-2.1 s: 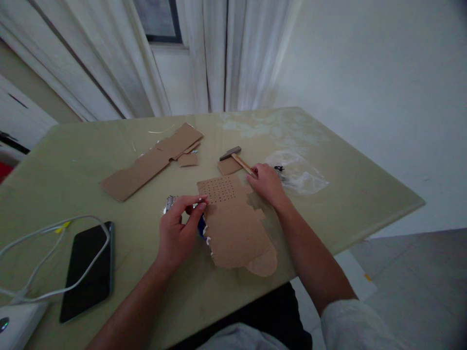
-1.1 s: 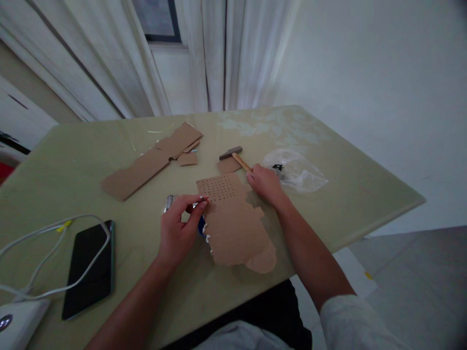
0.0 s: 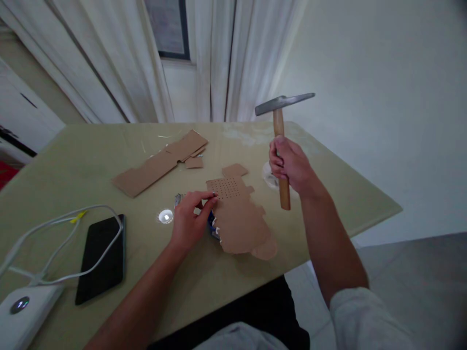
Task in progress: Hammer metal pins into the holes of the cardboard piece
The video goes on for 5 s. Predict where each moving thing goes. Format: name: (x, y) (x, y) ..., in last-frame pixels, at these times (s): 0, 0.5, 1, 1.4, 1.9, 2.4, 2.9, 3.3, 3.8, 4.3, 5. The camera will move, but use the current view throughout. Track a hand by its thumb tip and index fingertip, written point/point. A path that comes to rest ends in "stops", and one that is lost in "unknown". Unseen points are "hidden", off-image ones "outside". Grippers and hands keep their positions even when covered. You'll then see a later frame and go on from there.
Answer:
hammer with wooden handle: (279, 124) (237, 178) (240, 175) (239, 176) (241, 172) (241, 175) (240, 176) (240, 176) (241, 174) (240, 178) (235, 188)
right hand: (272, 136)/(272, 152) (248, 188)/(265, 199) (247, 187)/(264, 201) (248, 187)/(264, 200) (249, 184)/(268, 198) (247, 186)/(266, 199) (247, 187)/(264, 201) (247, 186)/(265, 200) (249, 185)/(266, 199) (247, 187)/(265, 201) (243, 195)/(261, 207)

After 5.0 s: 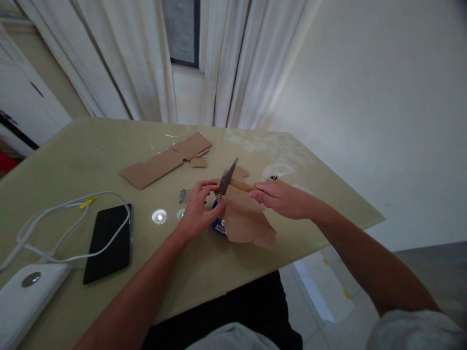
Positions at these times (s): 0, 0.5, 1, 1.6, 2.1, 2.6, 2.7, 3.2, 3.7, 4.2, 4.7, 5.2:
hammer with wooden handle: (241, 185) (239, 186) (238, 191) (250, 169) (295, 155) (306, 158) (306, 158) (304, 158) (304, 158) (302, 159) stops
small metal pin: hidden hidden hidden hidden hidden hidden hidden hidden hidden (208, 187) (222, 191) (224, 191)
left hand: (222, 201)/(221, 191) (222, 201)/(221, 192) (222, 202)/(221, 191) (222, 199)/(220, 187) (187, 192)/(182, 189) (187, 194)/(185, 192) (187, 194)/(185, 193) (187, 196)/(186, 201) (189, 196)/(188, 201) (208, 184)/(202, 180) (218, 193)/(218, 188) (221, 193)/(223, 188)
right hand: (248, 191)/(262, 203) (246, 194)/(260, 204) (245, 198)/(259, 207) (254, 178)/(264, 192) (289, 162)/(282, 175) (299, 163)/(290, 175) (300, 163)/(290, 175) (296, 163)/(289, 175) (295, 164)/(288, 176) stops

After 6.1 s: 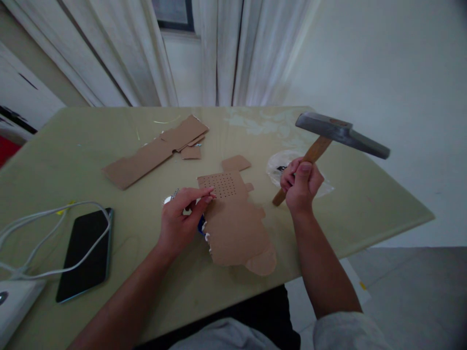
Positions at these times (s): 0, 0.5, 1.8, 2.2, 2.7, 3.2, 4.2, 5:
hammer with wooden handle: (317, 149) (317, 149) (287, 152) (298, 150) (301, 152) (301, 155) (240, 183) (229, 182)
right hand: (307, 161)/(294, 172) (306, 160)/(294, 172) (284, 163)/(280, 178) (297, 158)/(284, 175) (297, 163)/(285, 178) (297, 165)/(285, 181) (244, 196)/(272, 209) (230, 195)/(265, 207)

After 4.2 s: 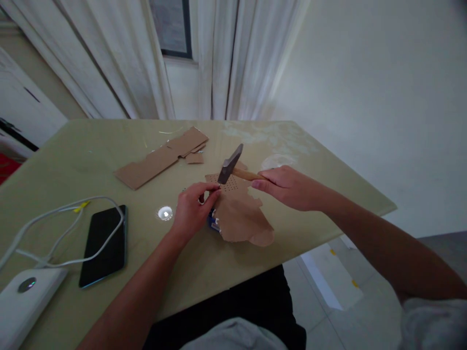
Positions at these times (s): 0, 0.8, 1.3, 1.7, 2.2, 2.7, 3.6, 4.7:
right hand: (247, 182)/(268, 194) (238, 180)/(263, 192) (239, 178)/(264, 190) (239, 178)/(264, 189) (240, 177)/(265, 188) (241, 180)/(263, 192) (241, 186)/(260, 198) (241, 188)/(258, 199)

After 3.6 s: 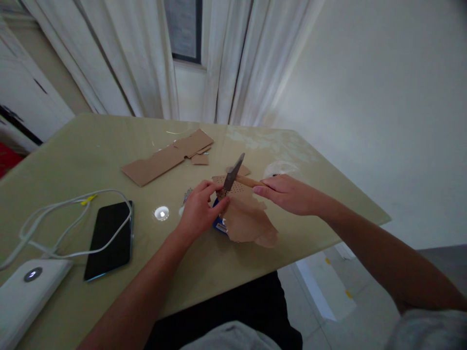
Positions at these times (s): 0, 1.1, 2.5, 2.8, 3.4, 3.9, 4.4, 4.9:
hammer with wooden handle: (246, 181) (245, 182) (284, 151) (305, 154) stops
left hand: (225, 197)/(226, 189) (227, 198)/(227, 188) (192, 188)/(190, 191) (202, 202)/(199, 205) (200, 198)/(199, 203) (208, 182)/(208, 189) (222, 186)/(217, 195) (219, 185)/(213, 193)
right hand: (250, 188)/(266, 201) (249, 191)/(264, 202) (280, 153)/(276, 169) (299, 158)/(289, 173) (302, 161)/(290, 174) stops

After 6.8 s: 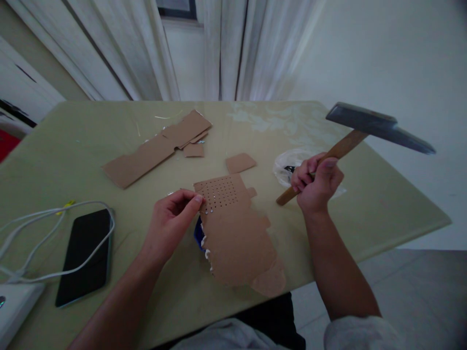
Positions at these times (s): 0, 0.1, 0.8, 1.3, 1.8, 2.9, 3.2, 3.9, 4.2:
hammer with wooden handle: (347, 144) (346, 144) (345, 145) (345, 145) (346, 144) (346, 144) (345, 144) (282, 175) (254, 195)
left hand: (205, 197)/(203, 205) (204, 197)/(202, 205) (208, 201)/(206, 199) (210, 203)/(211, 201) (210, 203)/(211, 201) (211, 203)/(212, 201) (212, 203)/(213, 202) (216, 207)/(219, 206) (216, 206)/(220, 204)
right hand: (334, 155)/(312, 174) (334, 156)/(312, 174) (334, 156)/(312, 175) (333, 156)/(311, 174) (334, 156)/(312, 174) (334, 155)/(312, 173) (332, 156)/(311, 174) (283, 187)/(290, 200) (258, 209)/(283, 211)

